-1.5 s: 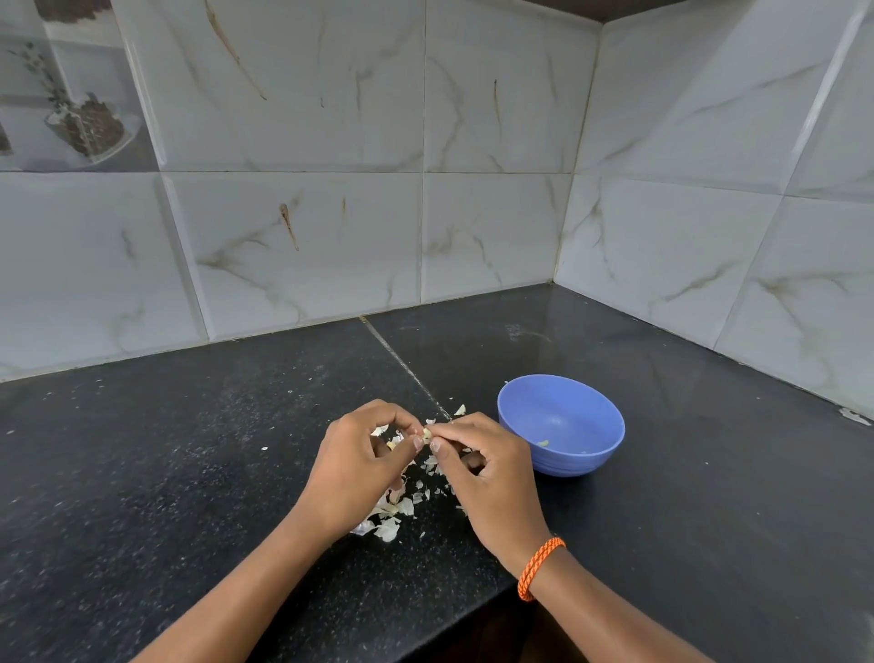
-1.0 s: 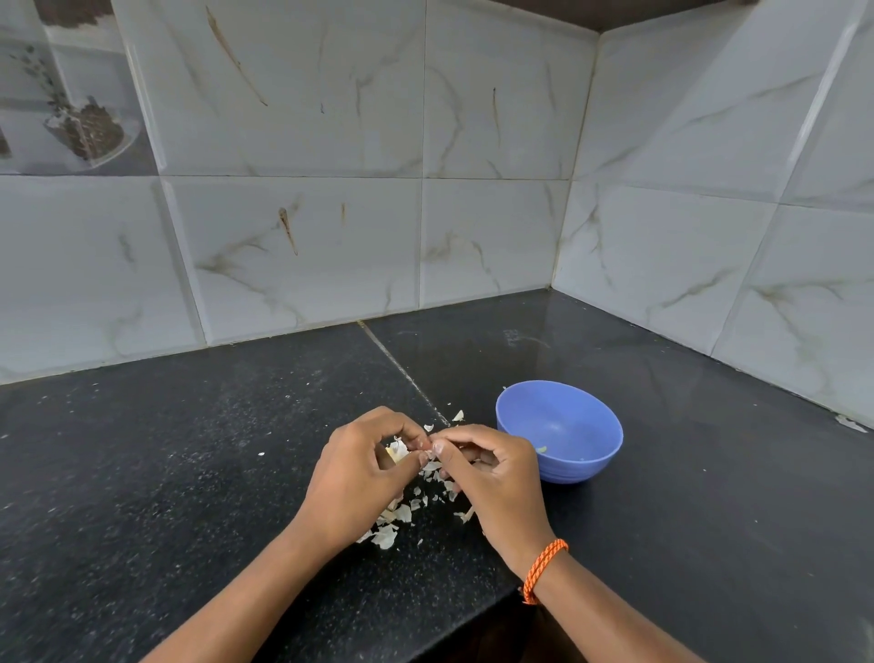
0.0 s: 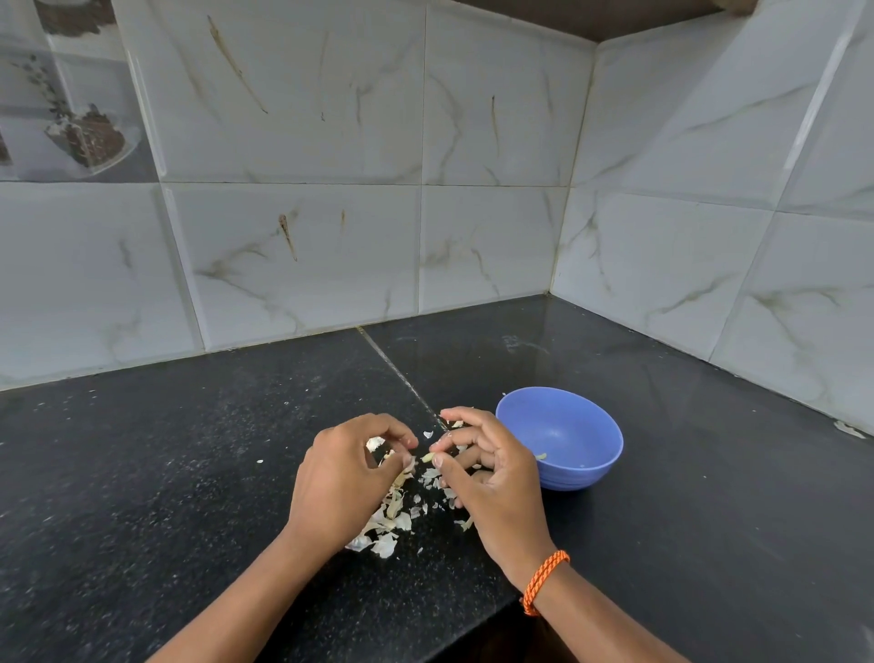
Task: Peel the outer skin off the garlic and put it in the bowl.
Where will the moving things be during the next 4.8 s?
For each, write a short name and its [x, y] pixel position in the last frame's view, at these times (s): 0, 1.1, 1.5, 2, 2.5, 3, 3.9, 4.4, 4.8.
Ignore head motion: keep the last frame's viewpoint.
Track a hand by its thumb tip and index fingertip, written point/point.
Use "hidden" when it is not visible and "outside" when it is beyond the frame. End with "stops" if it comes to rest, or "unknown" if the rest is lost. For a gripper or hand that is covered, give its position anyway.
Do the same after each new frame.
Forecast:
small garlic clove: [429, 458] [427, 446] [420, 438] [427, 449] [422, 450] [428, 458] [433, 453] [434, 452] [434, 446]
left hand: [407, 453]/[412, 447] [423, 447]/[422, 457] [414, 439]/[413, 449] [423, 450]/[420, 457] [419, 451]/[413, 455] [430, 459]/[422, 462] [427, 449]/[426, 459] [426, 449]/[424, 456] [414, 444]/[423, 450]
right hand: [441, 454]/[448, 416] [454, 445]/[460, 416] [441, 451]/[451, 415] [461, 445]/[447, 413] [449, 446]/[447, 414] [436, 457]/[448, 408] [443, 454]/[458, 409] [436, 455]/[451, 410] [444, 450]/[437, 406]

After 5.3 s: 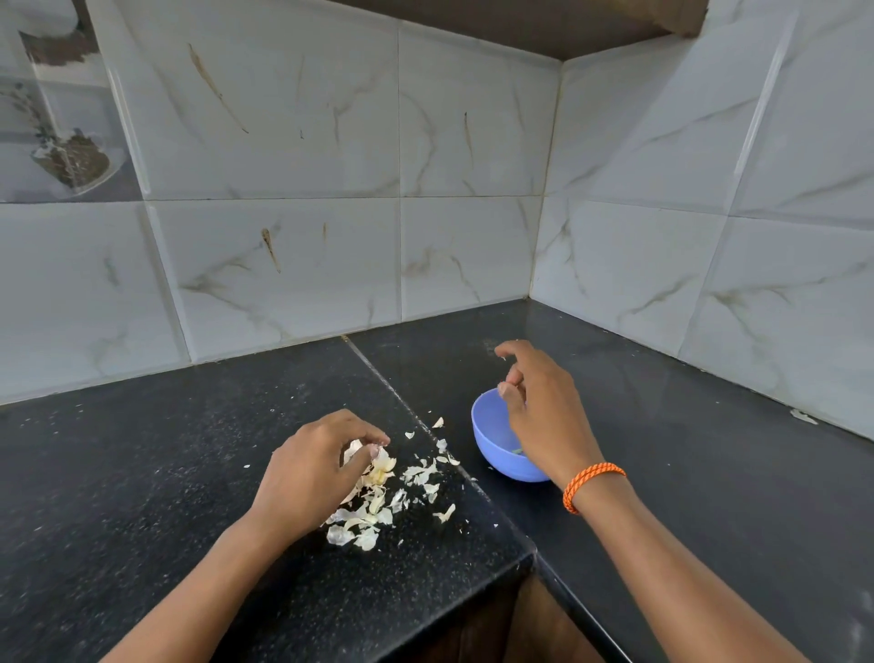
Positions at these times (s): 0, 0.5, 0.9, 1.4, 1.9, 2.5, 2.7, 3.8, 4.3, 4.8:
yellowish garlic clove: hidden hidden hidden hidden [396, 455] [400, 455] [404, 456] [411, 446] [405, 453] [403, 455]
left hand: [375, 441]/[387, 440] [355, 445]/[360, 448] [356, 465]/[361, 463] [353, 464]/[366, 463] [393, 456]/[387, 458] [386, 456]/[392, 456] [390, 456]/[391, 462] [389, 458]/[371, 457] [402, 458]/[408, 447] [406, 457]/[401, 459]
right hand: [516, 386]/[497, 354] [423, 457]/[423, 458] [375, 467]/[372, 461] [393, 451]/[385, 453] [402, 455]/[396, 451] [409, 458]/[401, 440] [405, 460]/[399, 446] [406, 454]/[414, 446] [401, 459]/[408, 457] [405, 459]/[405, 454]

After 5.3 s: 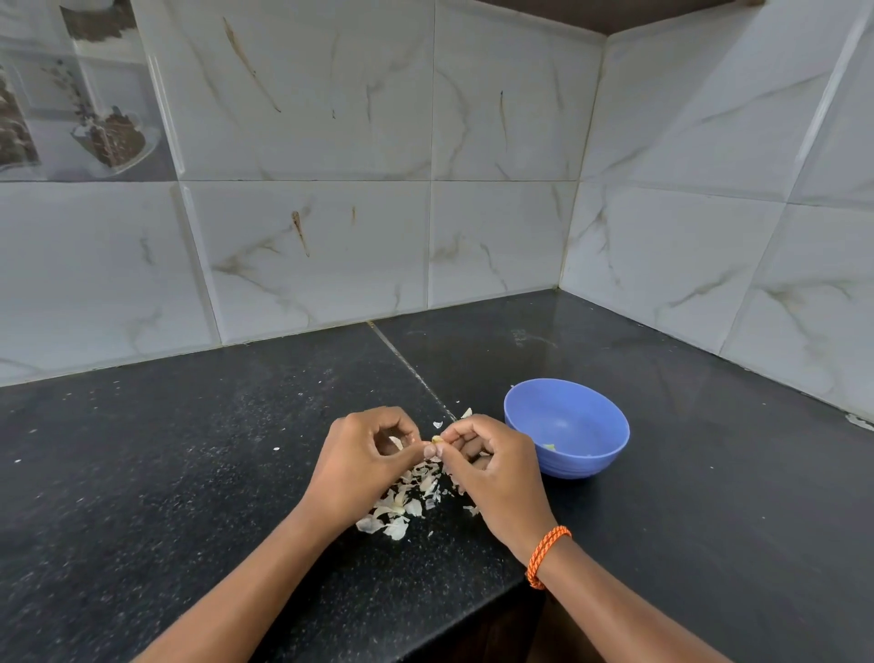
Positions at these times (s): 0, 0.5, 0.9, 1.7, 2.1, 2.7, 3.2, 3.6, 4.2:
slender white garlic clove: hidden hidden hidden hidden hidden [405, 445] [418, 439] [419, 438] [428, 429]
left hand: [434, 446]/[415, 450] [388, 459]/[393, 458] [385, 457]/[391, 453] [380, 482]/[377, 443] [391, 456]/[385, 456] [398, 447]/[402, 439] [411, 436]/[405, 442] [416, 438]/[412, 444] [403, 426]/[424, 435]
right hand: [436, 446]/[444, 443] [434, 446]/[432, 452] [419, 459]/[409, 460] [412, 452]/[407, 456] [425, 441]/[410, 437] [418, 452]/[415, 453] [418, 441]/[414, 435] [427, 441]/[419, 437] [442, 429]/[432, 417]

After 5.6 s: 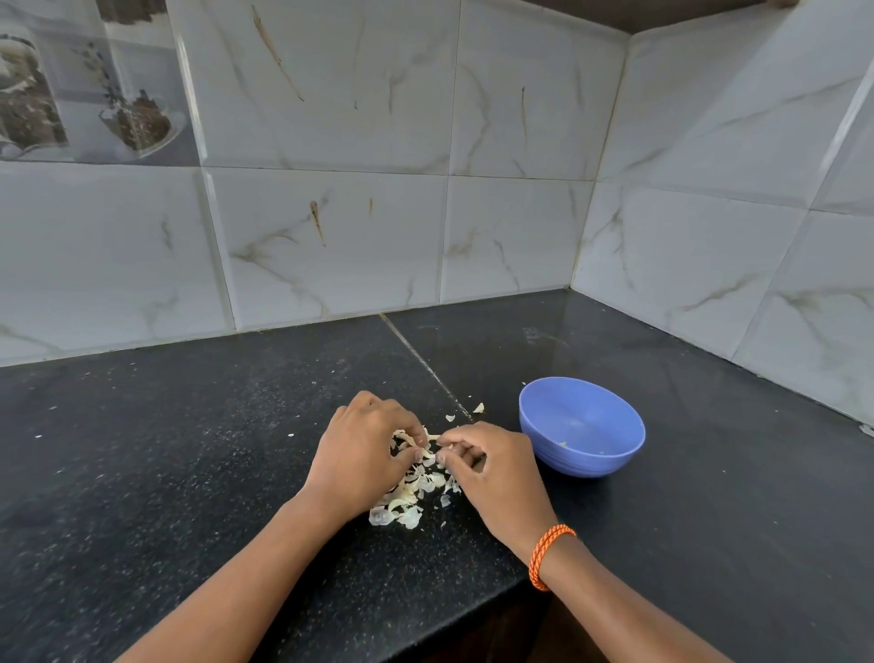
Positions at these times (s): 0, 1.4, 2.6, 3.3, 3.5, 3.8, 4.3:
slender white garlic clove: [432, 444] [441, 443] [432, 423] [440, 433] stops
left hand: [419, 447]/[419, 442] [444, 456]/[435, 442] [427, 424]/[424, 429] [438, 433]/[434, 434] [439, 434]/[433, 436] [436, 434]/[432, 437] [430, 435]/[435, 437]
right hand: [443, 451]/[438, 447] [456, 443]/[445, 435] [465, 421]/[449, 401] [454, 427]/[445, 395] [448, 435]/[444, 398] [446, 439]/[441, 400] [445, 443]/[438, 406]

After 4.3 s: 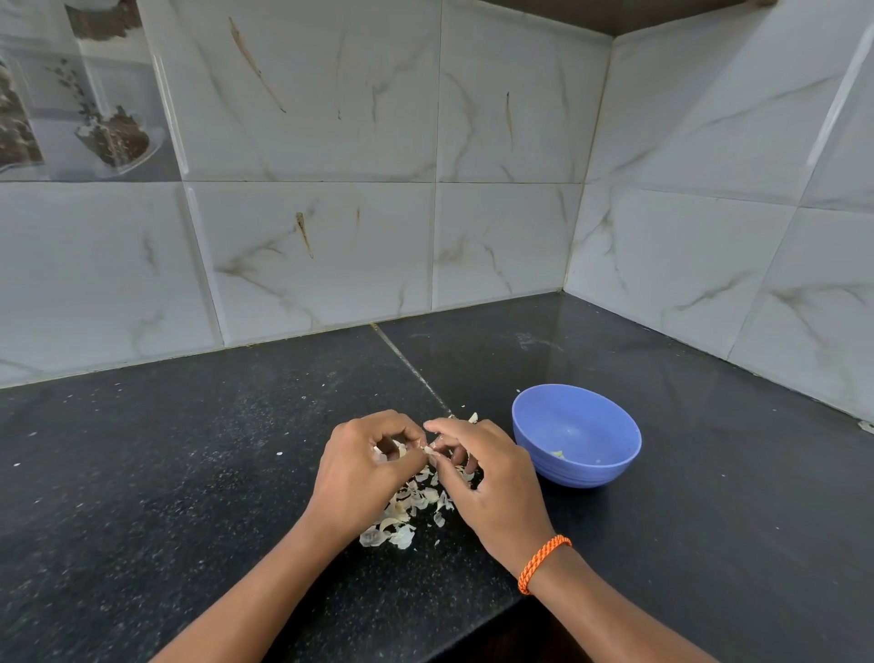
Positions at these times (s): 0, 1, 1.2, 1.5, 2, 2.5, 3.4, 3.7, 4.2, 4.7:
slender white garlic clove: [427, 448] [440, 442] [436, 445] [437, 447] [433, 448] [437, 444] [440, 444] [441, 445] [446, 450] [431, 446]
left hand: [421, 450]/[425, 452] [412, 434]/[425, 453] [420, 443]/[427, 440] [412, 448]/[418, 450] [428, 448]/[426, 449] [424, 442]/[435, 434] [436, 444]/[430, 445] [432, 444]/[433, 449] [438, 454]/[441, 455] [426, 443]/[425, 444]
right hand: [436, 458]/[428, 420] [445, 445]/[441, 427] [441, 444]/[440, 434] [440, 447]/[440, 441] [439, 447]/[443, 448] [450, 441]/[440, 433] [445, 444]/[456, 417] [450, 442]/[450, 421] [449, 450]/[447, 427] [440, 446]/[449, 452]

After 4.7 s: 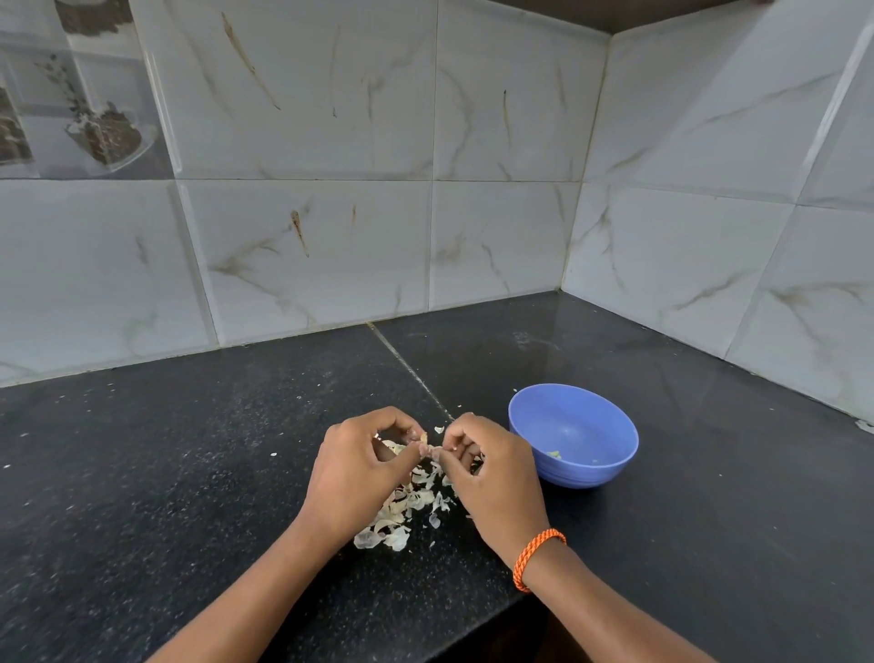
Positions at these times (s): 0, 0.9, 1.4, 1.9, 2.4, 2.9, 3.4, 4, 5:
right hand: [436, 446]/[445, 452] [442, 447]/[432, 438] [438, 451]/[442, 422] [441, 443]/[436, 415] [448, 437]/[447, 413] [441, 443]/[442, 414] [444, 440]/[447, 416] [440, 443]/[441, 419] [434, 441]/[432, 435]

